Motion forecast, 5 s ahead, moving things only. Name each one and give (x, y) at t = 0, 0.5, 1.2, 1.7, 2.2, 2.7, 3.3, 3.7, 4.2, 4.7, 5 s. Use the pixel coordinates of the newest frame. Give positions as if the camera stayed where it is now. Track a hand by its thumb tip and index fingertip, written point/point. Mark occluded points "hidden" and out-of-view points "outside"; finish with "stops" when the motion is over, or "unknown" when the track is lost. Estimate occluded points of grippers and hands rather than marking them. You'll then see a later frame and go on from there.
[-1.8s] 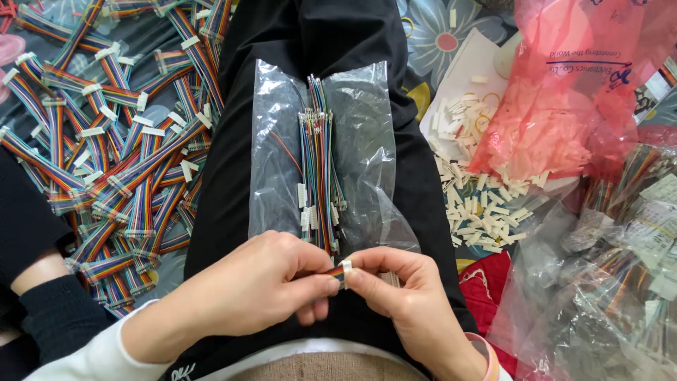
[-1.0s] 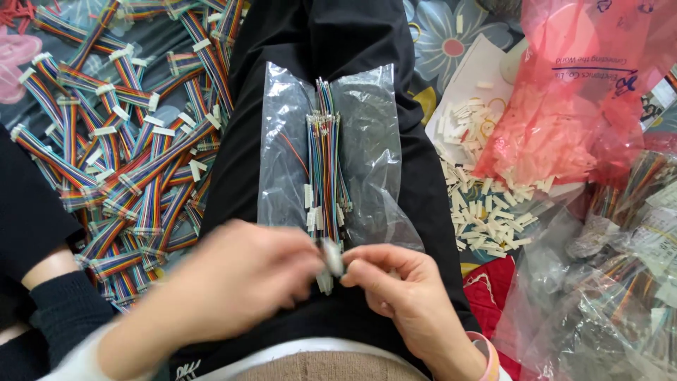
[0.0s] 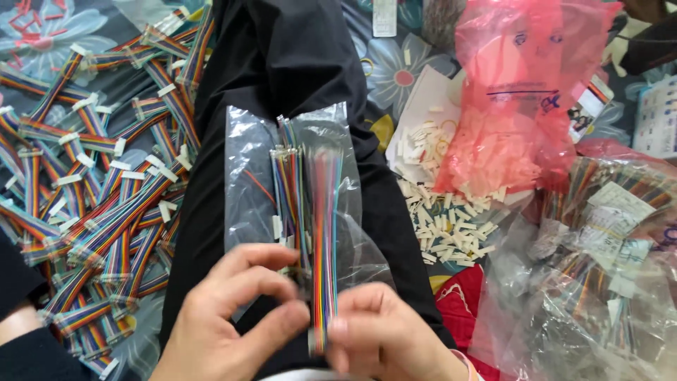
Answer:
rainbow ribbon cable: (323, 249) (284, 247) (267, 263) (288, 319) (302, 276) (297, 276) (311, 297) (312, 331) (254, 338) (252, 339) (245, 337)
small white connector housings: hidden (362, 321) (348, 329) (355, 315) (361, 300) (368, 286) (365, 311) (356, 331) (372, 322) stops
left hand: (302, 320)/(295, 315) (314, 307)/(332, 290) (244, 201)/(268, 201) (330, 279)/(337, 298) (328, 279)/(341, 279) (319, 272)/(335, 277) (314, 308)/(333, 309) (324, 346)/(322, 366) (317, 322)/(319, 337) (315, 325)/(311, 339) (315, 319)/(311, 336)
right hand: (336, 328)/(322, 343) (323, 328)/(325, 340) (307, 341)/(296, 349) (350, 258)/(330, 261) (350, 249)/(333, 261) (364, 231)/(329, 249) (350, 276)/(338, 268) (334, 311)/(321, 305) (349, 307)/(335, 305) (346, 305)/(332, 301) (342, 299)/(328, 296)

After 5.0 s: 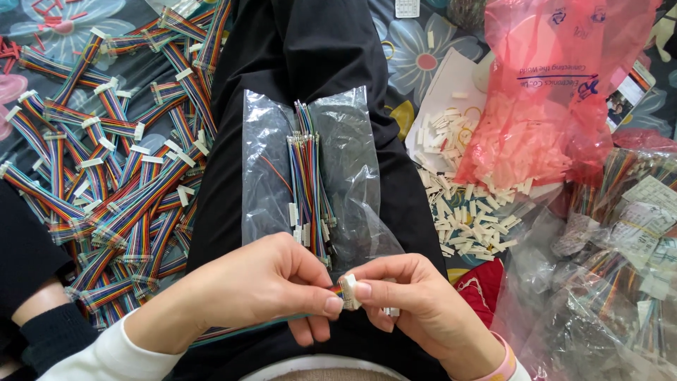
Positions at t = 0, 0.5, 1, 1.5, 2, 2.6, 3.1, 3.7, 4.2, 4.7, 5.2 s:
rainbow ribbon cable: (264, 322) (260, 311) (331, 266) (327, 251) (274, 262) (275, 264) (275, 252) (274, 239) (276, 239) (177, 180) (151, 229)
small white connector housings: (390, 311) hidden hidden hidden (383, 270) (386, 267) (388, 265) (388, 264) (387, 267) (389, 260) hidden
left hand: (335, 309)/(330, 325) (328, 295)/(324, 309) (333, 278)/(328, 299) (328, 261)/(319, 282) (337, 251)/(323, 259) (332, 250)/(325, 268) (331, 257)/(334, 246) (336, 256)/(339, 242) (335, 253)/(338, 241) (196, 179)/(190, 175) (320, 234)/(299, 249)
right hand: (361, 290)/(347, 287) (355, 285)/(341, 278) (361, 262)/(353, 252) (352, 252)/(343, 242) (359, 242)/(349, 235) (354, 253)/(345, 243) (366, 234)/(358, 229) (369, 230)/(360, 228) (366, 233)/(357, 230) (377, 219)/(356, 214) (354, 251)/(334, 247)

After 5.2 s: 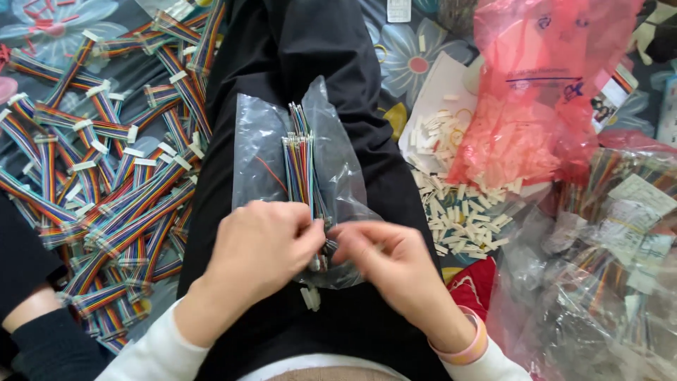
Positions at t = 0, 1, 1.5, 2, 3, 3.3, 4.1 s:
rainbow ribbon cable: (312, 212) (306, 179) (299, 180) (286, 249) (313, 241) (313, 238) (292, 278)
left hand: (316, 225)/(296, 241) (326, 221)/(351, 211) (318, 202)/(340, 210) (314, 194)/(327, 200) (336, 237)/(347, 242) (332, 235)/(345, 236) (329, 265)/(341, 275)
right hand: (350, 241)/(331, 238) (344, 253)/(333, 262) (337, 263)/(329, 273) (348, 248)/(330, 253) (359, 211)/(339, 219) (369, 205)/(336, 218) (355, 221)/(345, 218)

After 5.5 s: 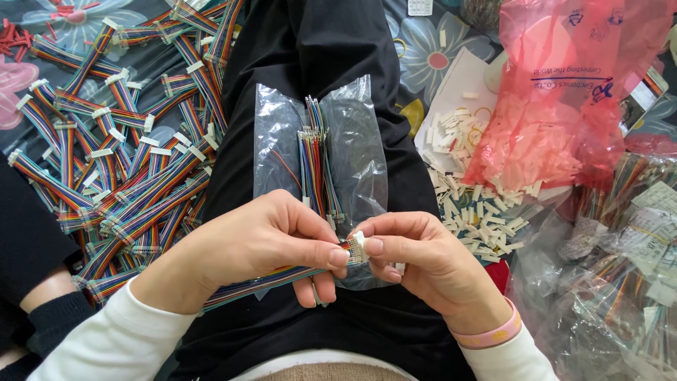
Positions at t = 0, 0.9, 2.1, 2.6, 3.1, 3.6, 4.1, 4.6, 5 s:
rainbow ribbon cable: (273, 278) (265, 276) (324, 239) (327, 255) (157, 149) (138, 151) stops
rainbow ribbon cable: hidden hidden hidden hidden (324, 200) (338, 195) (356, 184) (335, 195) (305, 250)
left hand: (339, 262)/(339, 276) (336, 260)/(332, 273) (332, 252)/(321, 267) (330, 250)/(328, 275) (188, 159)/(179, 115) (336, 239)/(368, 229) (360, 261)/(388, 249) (347, 194)/(361, 202) (350, 203)/(360, 218)
right hand: (375, 247)/(359, 239) (362, 252)/(351, 245) (362, 241)/(352, 231) (356, 253)/(347, 245) (329, 264)/(350, 263) (372, 259)/(364, 270) (360, 269)/(343, 278) (348, 290)/(335, 297) (384, 222)/(361, 227)

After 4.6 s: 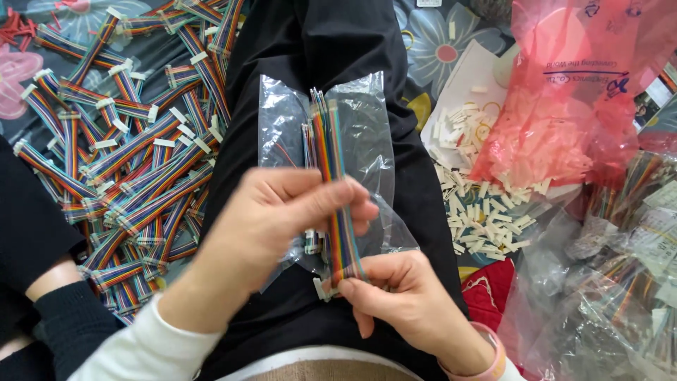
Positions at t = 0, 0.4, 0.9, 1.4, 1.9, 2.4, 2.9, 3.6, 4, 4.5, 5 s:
rainbow ribbon cable: (334, 193) (303, 249) (310, 278) (334, 249) (315, 279) (309, 282) (304, 282) (328, 252) (338, 255) (310, 282) (276, 281)
left hand: (346, 192)/(361, 200) (350, 202)/(360, 217) (362, 240)/(365, 261) (359, 242)/(363, 250) (361, 242)/(371, 259) (362, 245)/(370, 259) (363, 239)/(370, 260) (357, 232)/(369, 236) (350, 262)/(365, 263) (355, 266)/(364, 273) (343, 273)/(346, 284)
right hand: (348, 289)/(334, 296) (385, 220)/(361, 225) (382, 220)/(367, 218) (385, 220)/(370, 216) (396, 210)/(365, 216) (377, 222)/(355, 216) (374, 224)/(356, 221) (388, 210)/(360, 217) (373, 240)/(356, 189) (365, 234)/(353, 220) (376, 248)/(359, 241)

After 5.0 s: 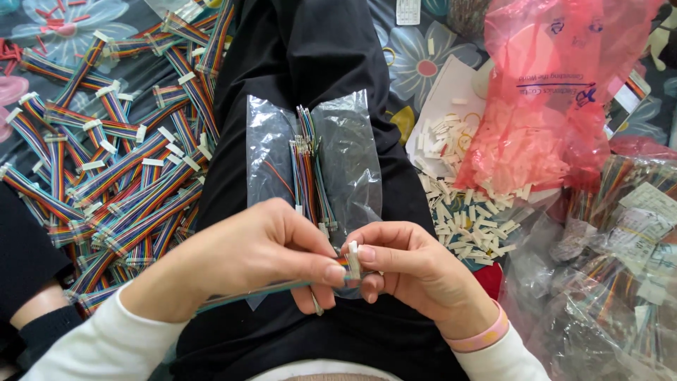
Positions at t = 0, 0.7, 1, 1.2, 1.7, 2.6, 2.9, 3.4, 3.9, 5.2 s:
rainbow ribbon cable: (270, 288) (267, 281) (268, 280) (263, 281) (264, 280) (329, 255) (318, 243) (246, 196) (175, 208) (175, 208)
rainbow ribbon cable: hidden hidden hidden hidden hidden hidden hidden hidden (333, 207) (319, 198)
left hand: (335, 278)/(337, 289) (331, 269)/(329, 282) (329, 267)/(327, 282) (329, 271)/(328, 283) (331, 265)/(327, 279) (326, 266)/(321, 286) (324, 255)/(315, 270) (258, 207)/(271, 207) (326, 250)/(327, 258) (326, 200)/(344, 195)
right hand: (367, 253)/(350, 248) (366, 252)/(347, 245) (361, 249)/(346, 241) (360, 256)/(344, 247) (358, 256)/(347, 247) (347, 263)/(338, 253) (360, 245)/(349, 233) (349, 240)/(341, 243) (373, 252)/(371, 261) (352, 286)/(342, 289)

